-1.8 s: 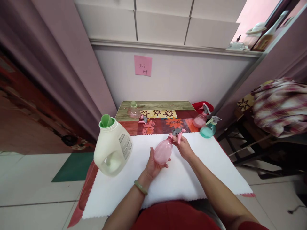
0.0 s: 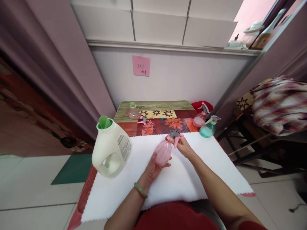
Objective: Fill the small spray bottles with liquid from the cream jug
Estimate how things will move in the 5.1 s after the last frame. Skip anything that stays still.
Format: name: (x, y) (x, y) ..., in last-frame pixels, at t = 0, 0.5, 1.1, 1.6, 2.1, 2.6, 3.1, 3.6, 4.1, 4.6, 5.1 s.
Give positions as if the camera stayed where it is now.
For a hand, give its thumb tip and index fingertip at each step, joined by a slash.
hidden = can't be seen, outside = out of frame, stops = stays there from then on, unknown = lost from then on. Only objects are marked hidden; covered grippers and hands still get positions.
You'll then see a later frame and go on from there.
left hand: (157, 151)/(164, 148) (158, 152)/(165, 149) (152, 147)/(169, 157) (154, 147)/(169, 154) (154, 148)/(168, 154) (156, 148)/(169, 152) (155, 148)/(170, 153) (157, 149)/(168, 152) (159, 151)/(167, 151) (168, 160)/(164, 148) (158, 150)/(165, 147)
right hand: (168, 140)/(167, 140) (170, 138)/(167, 140) (168, 140)/(165, 140) (168, 138)/(166, 139) (171, 135)/(167, 137) (176, 136)/(171, 138) (175, 137)/(171, 139) stops

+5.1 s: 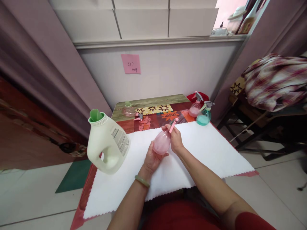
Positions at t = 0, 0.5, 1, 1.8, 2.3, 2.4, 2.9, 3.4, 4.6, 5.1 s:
pink spray bottle with grey trigger head: (162, 142) (164, 143) (162, 142) (161, 142) (162, 145) (162, 145) (166, 144) (166, 143) (169, 148) (163, 147)
left hand: (154, 141)/(161, 138) (164, 148)/(161, 139) (156, 142)/(162, 139) (166, 151)/(162, 139) (163, 150)/(157, 141) (165, 152)/(158, 141) (155, 137)/(172, 142) (172, 152)/(156, 141) (155, 141)/(170, 142) (173, 156)/(151, 143)
right hand: (168, 125)/(166, 127) (169, 126)/(167, 128) (167, 125)/(165, 127) (164, 129)/(166, 134) (167, 129)/(165, 131) (167, 129)/(166, 131) (173, 124)/(172, 127) (179, 122)/(176, 126) (177, 126)/(175, 130) (173, 124)/(170, 129)

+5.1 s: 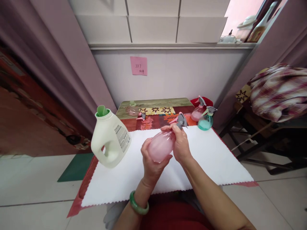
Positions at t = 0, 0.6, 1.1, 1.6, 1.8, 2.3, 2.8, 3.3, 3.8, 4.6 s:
pink spray bottle with grey trigger head: (161, 146) (163, 147) (160, 151) (162, 156) (162, 155) (164, 157) (193, 137) (213, 129) (211, 131) (211, 131)
left hand: (170, 156)/(150, 141) (149, 141)/(164, 141) (151, 141)/(165, 143) (157, 144)/(166, 146) (154, 145)/(164, 145) (158, 146)/(170, 150) (167, 146)/(163, 144) (161, 155)/(157, 148) (155, 142)/(152, 137) (144, 115)/(141, 112)
right hand: (173, 125)/(170, 129) (171, 131)/(168, 134) (158, 142)/(161, 144) (157, 145)/(163, 151) (157, 142)/(163, 148) (170, 166)/(162, 143) (187, 140)/(195, 130) (206, 128)/(223, 123) (202, 141)/(207, 137) (191, 140)/(192, 141)

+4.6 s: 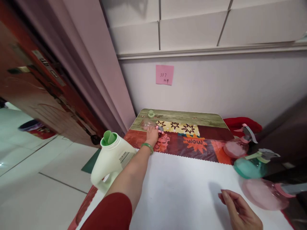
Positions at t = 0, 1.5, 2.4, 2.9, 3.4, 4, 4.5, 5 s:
clear pink bottle body: (148, 125) (177, 226) (164, 209) (165, 198) (149, 194) (158, 172) (178, 169) (178, 170)
grey and pink spray head: (160, 130) (218, 179) (198, 171) (203, 162) (205, 156) (206, 152) stops
left hand: (162, 131)/(159, 127) outside/(167, 215) (152, 188)/(175, 211) (163, 217)/(158, 187) (138, 199)/(151, 192) (164, 185)/(156, 166) (184, 181)/(173, 162) (129, 201)/(102, 195)
right hand: (223, 196)/(224, 194) (207, 182)/(201, 195) (188, 172)/(186, 183) (198, 159)/(192, 171) unknown

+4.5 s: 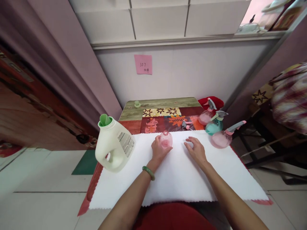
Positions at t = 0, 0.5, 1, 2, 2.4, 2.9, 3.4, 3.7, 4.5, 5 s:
cream jug with green spout: (115, 145) (115, 145) (113, 144) (122, 158) (119, 160) (119, 157) (118, 153) (119, 151) (118, 145) (118, 144)
left hand: (171, 148)/(162, 136) (131, 164)/(109, 158) (110, 153)/(108, 152) (95, 176)/(73, 165) (112, 179)/(108, 164) (115, 175)/(104, 160) (113, 169)/(100, 153) (115, 165)/(103, 150) (116, 158)/(104, 142) (116, 158)/(106, 143)
right hand: (186, 143)/(186, 141) (183, 152)/(184, 144) (155, 172)/(152, 169) (137, 159)/(138, 146) (141, 155)/(139, 146) (154, 146)/(149, 144) (154, 145)/(151, 144) (155, 143)/(151, 142) stops

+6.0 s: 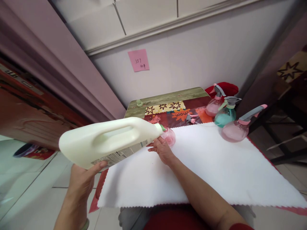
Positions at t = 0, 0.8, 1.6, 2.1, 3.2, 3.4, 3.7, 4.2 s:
cream jug with green spout: (110, 143) (110, 142) (107, 143) (105, 144) stops

